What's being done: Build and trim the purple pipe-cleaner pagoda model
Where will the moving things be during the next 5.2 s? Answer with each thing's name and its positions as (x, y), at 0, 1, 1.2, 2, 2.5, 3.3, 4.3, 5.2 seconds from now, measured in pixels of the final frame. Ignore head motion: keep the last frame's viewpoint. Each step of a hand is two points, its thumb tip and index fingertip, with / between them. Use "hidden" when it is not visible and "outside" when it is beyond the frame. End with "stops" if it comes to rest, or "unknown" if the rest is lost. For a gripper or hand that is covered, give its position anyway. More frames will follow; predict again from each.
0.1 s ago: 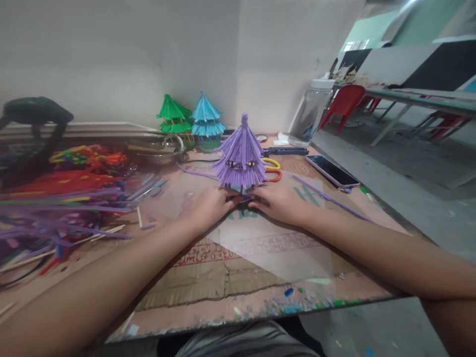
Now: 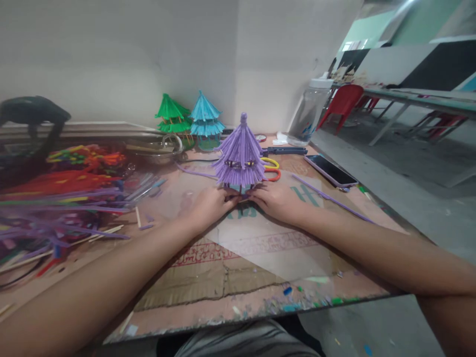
left hand: (238, 199)/(239, 198) (234, 200)/(235, 198) (223, 200)/(220, 197) (232, 198)/(231, 199) (228, 194)/(227, 195) (238, 198)/(232, 199) stops
right hand: (251, 199)/(248, 197) (257, 197)/(253, 201) (255, 195)/(253, 199) (255, 195)/(249, 197) (255, 194)/(252, 198) (256, 198)/(254, 202) (256, 200)/(273, 214) (251, 203)/(250, 203)

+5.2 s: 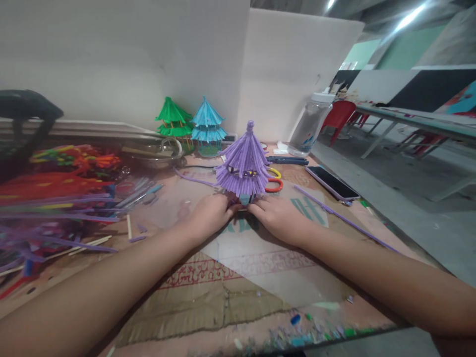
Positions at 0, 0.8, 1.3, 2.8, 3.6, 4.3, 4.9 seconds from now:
left hand: (239, 205)/(232, 207) (237, 207)/(233, 207) (235, 207)/(232, 208) (230, 199)/(231, 199) (239, 211)/(239, 209) (235, 206)/(232, 206) (232, 210)/(235, 210)
right hand: (253, 215)/(251, 215) (254, 213)/(253, 212) (253, 208)/(255, 210) (258, 214)/(263, 219) (253, 211)/(254, 216) (254, 208)/(243, 208) (250, 208)/(249, 208)

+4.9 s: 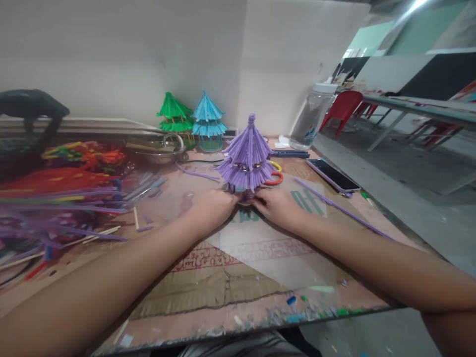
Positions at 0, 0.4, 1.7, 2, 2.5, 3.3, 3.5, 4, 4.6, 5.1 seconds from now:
left hand: (233, 202)/(236, 202) (236, 199)/(232, 195) (240, 203)/(237, 194) (234, 196)/(232, 190) (225, 186)/(227, 182) (224, 185)/(224, 186) (219, 183)/(218, 184) (244, 205)/(237, 204) (234, 198)/(232, 196) (235, 198)/(233, 197)
right hand: (250, 200)/(249, 200) (252, 201)/(252, 203) (260, 190)/(257, 192) (257, 196)/(255, 198) (263, 182)/(264, 187) (259, 188)/(258, 191) (256, 193)/(257, 195) (257, 200)/(259, 201) stops

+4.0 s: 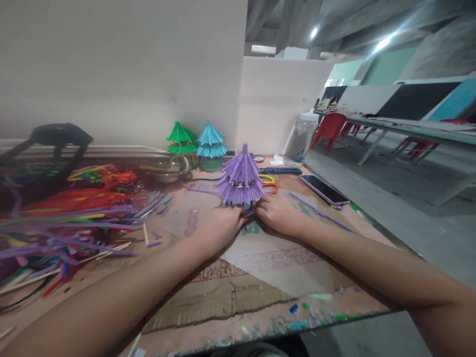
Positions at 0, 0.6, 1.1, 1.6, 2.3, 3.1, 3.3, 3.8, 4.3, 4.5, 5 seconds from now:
purple pipe-cleaner pagoda: (242, 179) (246, 179) (245, 180) (230, 181) (228, 179) (235, 175) (236, 176) (236, 176) (236, 178) stops
left hand: (245, 219)/(239, 218) (236, 212)/(233, 211) (236, 212)/(235, 212) (226, 212)/(225, 215) stops
right hand: (256, 214)/(258, 214) (255, 215)/(257, 217) (254, 215)/(257, 217) (245, 217)/(245, 218) (242, 211)/(243, 213) (242, 213)/(243, 214) (242, 214)/(243, 215) (242, 215)/(243, 217) (240, 215)/(242, 213) (241, 212)/(242, 213) (244, 211)/(243, 213)

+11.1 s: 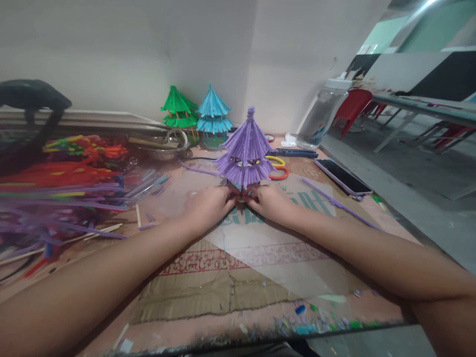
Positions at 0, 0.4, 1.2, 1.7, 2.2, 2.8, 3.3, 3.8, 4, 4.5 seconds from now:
purple pipe cleaner: (202, 172) (202, 172) (202, 172) (203, 168) (251, 188) (267, 165) (254, 198) (258, 191) (258, 197) (263, 194)
left hand: (234, 198)/(234, 197) (233, 197)/(234, 196) (230, 194)/(223, 197) (195, 168)/(196, 167) (240, 194)/(241, 197) (247, 197)/(249, 190) (244, 199)/(240, 205) (237, 203)/(236, 198) stops
right hand: (245, 198)/(245, 196) (250, 195)/(247, 192) (249, 195)/(247, 194) (252, 191)/(253, 193) (253, 194)/(244, 201) (277, 169)/(263, 173) (262, 196)/(255, 201) (266, 186)/(258, 187) (259, 193)/(252, 196) (266, 194)/(266, 196)

